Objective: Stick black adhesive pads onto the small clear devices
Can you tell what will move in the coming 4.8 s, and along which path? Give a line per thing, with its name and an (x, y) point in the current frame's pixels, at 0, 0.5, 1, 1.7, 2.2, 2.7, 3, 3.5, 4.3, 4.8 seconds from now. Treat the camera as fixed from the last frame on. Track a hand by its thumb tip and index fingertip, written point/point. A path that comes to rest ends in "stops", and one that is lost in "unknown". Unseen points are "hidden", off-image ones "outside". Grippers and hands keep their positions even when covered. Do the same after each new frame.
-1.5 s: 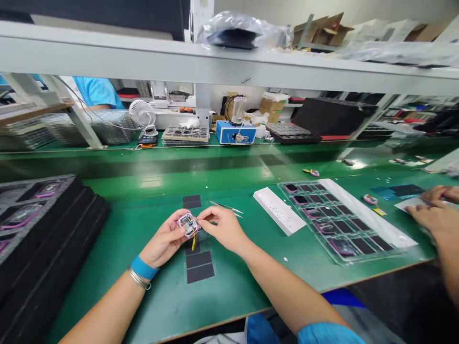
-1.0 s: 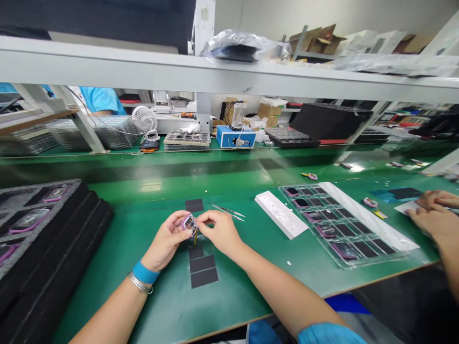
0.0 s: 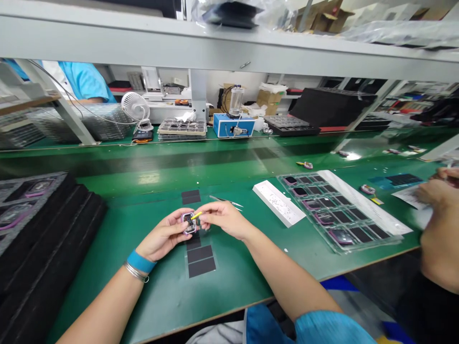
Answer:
small clear purple-rimmed device with yellow battery: (191, 224) (192, 228) (185, 229) (186, 228) (188, 233) (187, 233) (188, 231) (190, 229) (189, 223) (189, 222)
left hand: (191, 224)/(193, 211) (196, 222)/(197, 217) (191, 223)/(192, 220) (191, 224)/(191, 220) (195, 225)/(194, 224) (196, 225)/(195, 222) (195, 223)/(195, 220) (196, 226)/(195, 219) (192, 221)/(197, 214) (193, 221)/(196, 211)
right hand: (198, 221)/(193, 214) (194, 215)/(191, 210) (199, 239)/(197, 240) (198, 233)/(199, 238) (191, 233)/(197, 228) (192, 233)/(194, 229) (192, 226)/(196, 214) (194, 218)/(193, 220) (188, 227)/(189, 208) (187, 230)/(186, 209)

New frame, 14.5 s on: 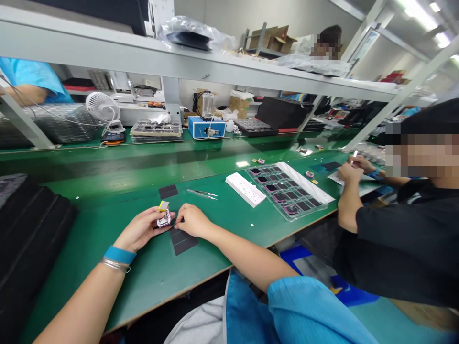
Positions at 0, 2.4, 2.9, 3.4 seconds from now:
small clear purple-rimmed device with yellow battery: (164, 219) hidden hidden (173, 209)
black adhesive pad: (175, 230) (179, 211) hidden hidden
right hand: (174, 225)/(175, 225) (169, 218)/(169, 212) unknown

